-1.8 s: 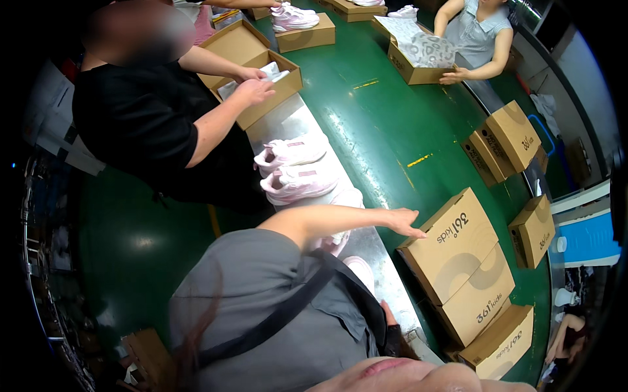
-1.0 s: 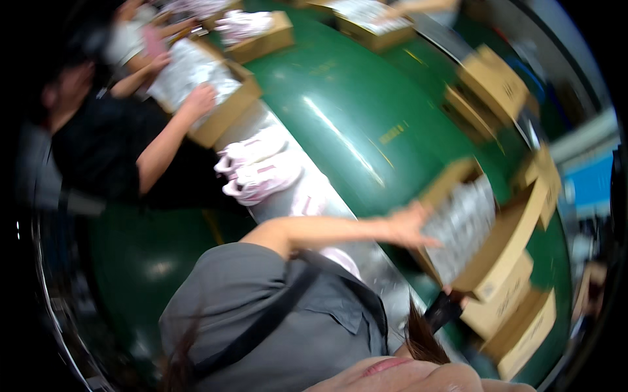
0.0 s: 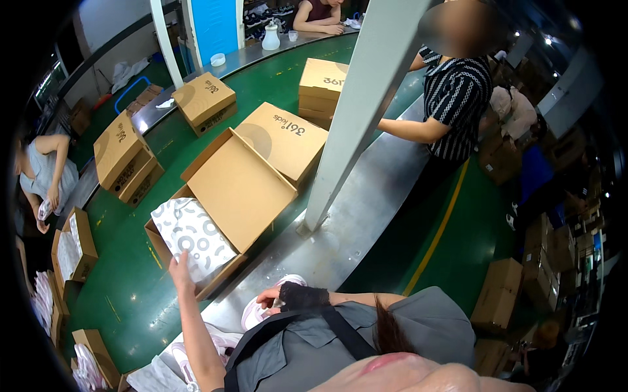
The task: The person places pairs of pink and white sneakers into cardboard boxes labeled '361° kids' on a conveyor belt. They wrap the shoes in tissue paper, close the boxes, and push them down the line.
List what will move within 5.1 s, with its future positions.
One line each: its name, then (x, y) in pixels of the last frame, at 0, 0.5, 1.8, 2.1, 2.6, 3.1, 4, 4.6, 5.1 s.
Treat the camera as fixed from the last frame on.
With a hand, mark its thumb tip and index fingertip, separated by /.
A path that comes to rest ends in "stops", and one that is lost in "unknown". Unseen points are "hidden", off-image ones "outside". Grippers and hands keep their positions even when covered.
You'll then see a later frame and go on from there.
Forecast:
white patterned tissue paper: (193, 235) (191, 231) (209, 211) (211, 212) (210, 199) (197, 180) (157, 246) (153, 240) (213, 208)
left hand: (185, 252)/(185, 248) (165, 251)/(186, 229) (213, 223)/(216, 212) (202, 221)/(201, 219) (227, 210)/(223, 198) (194, 225)/(153, 215) (131, 283)/(127, 270) (147, 279)/(136, 276) (187, 259)/(184, 257)
right hand: (268, 314)/(259, 303) (301, 213)/(281, 212) (269, 332)/(257, 326) (263, 340)/(256, 334) (257, 193)/(241, 167) (224, 170)/(223, 163) (221, 240)/(220, 221) (204, 191)/(204, 184) (257, 159)/(262, 135)

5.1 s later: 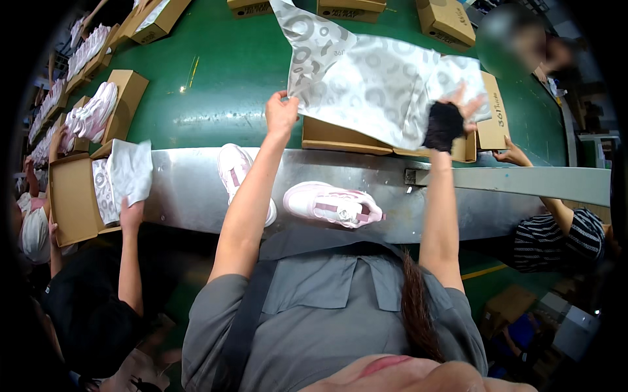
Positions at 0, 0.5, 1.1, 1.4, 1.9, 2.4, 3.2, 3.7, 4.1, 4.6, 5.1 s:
brown 361° kids shoebox: (383, 127) (383, 127) (383, 127) (383, 127) (383, 127) (383, 127) (383, 127) (414, 89) (361, 94) (409, 89) (490, 186)
white patterned tissue paper: (378, 86) (409, 106) (374, 81) (379, 78) (420, 80) (459, 100) (459, 100) (459, 100) hidden hidden hidden
pink and white sneaker: (243, 181) (243, 196) (298, 191) (402, 106) hidden hidden hidden hidden hidden hidden hidden
pink and white sneaker: (333, 205) (333, 205) (333, 205) (333, 205) (333, 205) (334, 211) (388, 90) (414, 98) hidden hidden hidden
left hand: (293, 99)/(289, 95) (303, 88)/(289, 72) (304, 78)/(300, 73) (312, 95)/(312, 77) (379, 119)/(372, 95) (350, 185)/(359, 166) (370, 77)/(379, 85) (344, 89)/(341, 93) (335, 108)/(327, 99) (388, 80)/(400, 87) (446, 158)/(439, 154)
right hand: (439, 95)/(462, 85) (261, 199)/(266, 188) (296, 215)/(313, 205) (417, 136)/(415, 147) (347, 159)/(349, 149) (371, 230)/(370, 210) (437, 199)/(435, 197) (455, 133)/(453, 129) (429, 126)/(422, 113) (471, 135)/(470, 122) (467, 244)/(473, 245)

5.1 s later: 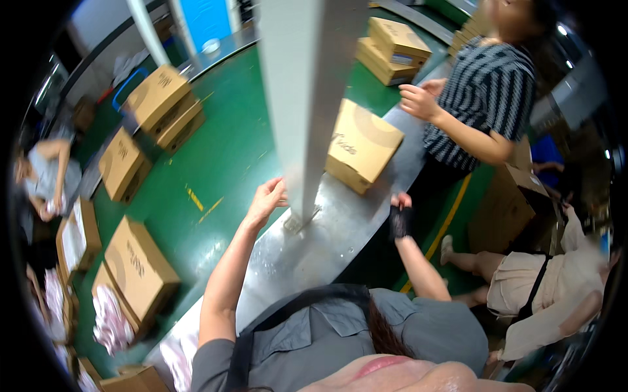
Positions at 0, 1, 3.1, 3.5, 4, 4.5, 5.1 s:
brown 361° kids shoebox: (113, 299) (113, 299) (113, 299) (113, 299) (113, 299) (208, 190) (200, 200)
pink and white sneaker: (106, 323) (106, 323) (198, 309) (224, 325) stops
pink and white sneaker: (118, 317) (118, 317) (181, 225) (202, 197) (256, 274) (270, 279) (270, 279)
left hand: (288, 183)/(288, 182) (140, 332)/(148, 335) (200, 274)/(194, 269) (200, 310)/(179, 302) (130, 276)/(128, 276) (204, 230)/(203, 227) (178, 220)/(175, 209)
right hand: (393, 199)/(399, 195) (224, 289)/(220, 271) (213, 228)/(202, 213) (228, 204)/(230, 189) (292, 270)/(276, 255) (306, 278)/(294, 265) (234, 230)/(236, 202)

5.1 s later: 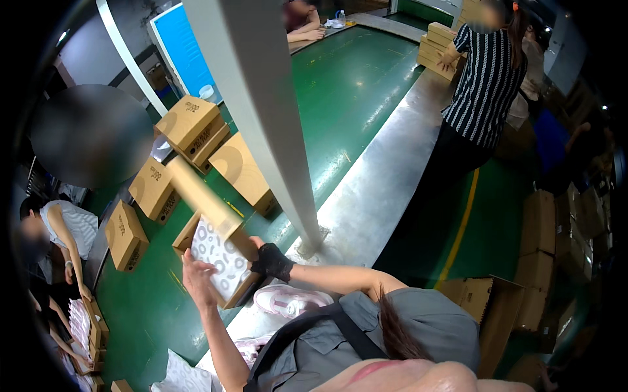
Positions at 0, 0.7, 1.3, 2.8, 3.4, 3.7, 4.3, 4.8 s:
brown 361° kids shoebox: (214, 240) (226, 233) stops
white patterned tissue paper: (220, 260) (217, 259) (217, 246) (229, 246) (244, 226) (239, 224) (232, 218) (232, 218)
pink and white sneaker: (250, 350) (250, 350) (250, 350) (245, 332) hidden hidden hidden hidden
pink and white sneaker: (291, 301) (291, 301) (291, 301) (291, 301) (291, 301) (292, 297) (212, 250) (217, 232)
left hand: (196, 260)/(192, 251) (212, 280)/(204, 278) (169, 258)/(166, 254) (187, 288)/(183, 280) (241, 247)/(232, 246) (254, 259)/(236, 248) (215, 262)/(217, 258) (193, 273)/(201, 269)
right hand: (250, 265)/(249, 238) (267, 295)/(265, 288) (228, 252)/(222, 233) (268, 326)/(252, 306) (256, 296)/(243, 277) (323, 311)/(299, 293) (276, 268)/(268, 256) (272, 248)/(265, 235)

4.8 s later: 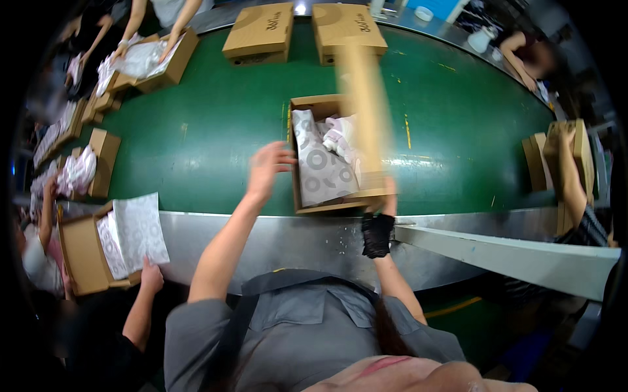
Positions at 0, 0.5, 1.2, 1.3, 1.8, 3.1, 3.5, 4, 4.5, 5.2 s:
brown 361° kids shoebox: (339, 147) (334, 159) (369, 131) (390, 115) (452, 148) stops
brown 361° kids shoebox: (93, 250) (93, 250) (93, 250) (93, 250) (93, 250) (93, 250) (93, 250) (93, 250) (93, 250) (210, 126)
left hand: (278, 148)/(286, 148) (286, 171)/(290, 180) (325, 125)/(344, 128) (367, 115)/(378, 125) (319, 208)/(315, 193) (246, 255)/(230, 240) (244, 257)/(229, 242) (217, 248)/(209, 236) (144, 202)/(148, 199) (198, 169)/(202, 161)
right hand: (370, 203)/(378, 188) (359, 214)/(354, 195) (342, 253)/(344, 239) (340, 261)/(343, 247) (327, 276)/(327, 260) (298, 228)/(301, 208) (307, 210)/(312, 203) (306, 206)/(308, 200) (302, 234)/(309, 225) (297, 235)/(302, 226)

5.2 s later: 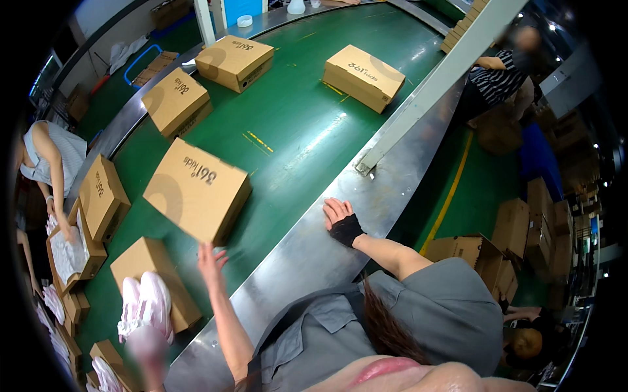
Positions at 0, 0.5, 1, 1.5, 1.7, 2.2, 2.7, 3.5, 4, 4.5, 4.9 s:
brown 361° kids shoebox: (198, 191) (209, 179) stops
brown 361° kids shoebox: (157, 284) (157, 284) (157, 284) (157, 284) (157, 284) (151, 269) (174, 240) (210, 214) stops
pink and white sneaker: (130, 309) (130, 309) (130, 309) (130, 309) (130, 309) (129, 300) (151, 273) (191, 219) outside outside outside
pink and white sneaker: (156, 306) (156, 306) (156, 306) (156, 306) (156, 306) (153, 278) (179, 224) (239, 154) stops
left hand: (212, 243)/(207, 238) (187, 283)/(190, 278) (185, 310)/(185, 305) (172, 347)/(175, 346) (171, 346)/(180, 342) (171, 312)/(174, 302) (213, 257)/(215, 249) (203, 313)/(196, 301) (228, 329)/(224, 321) (235, 342)/(232, 328) (227, 353)/(221, 341)
right hand: (329, 218)/(327, 208) (328, 219)/(325, 209) (327, 221)/(324, 211) (323, 225)/(319, 213) (323, 225)/(319, 213) (315, 233)/(311, 222) (297, 263)/(293, 248) (201, 213)/(203, 192) (258, 343)/(249, 331) (265, 342)/(257, 340) (242, 274)/(230, 261)

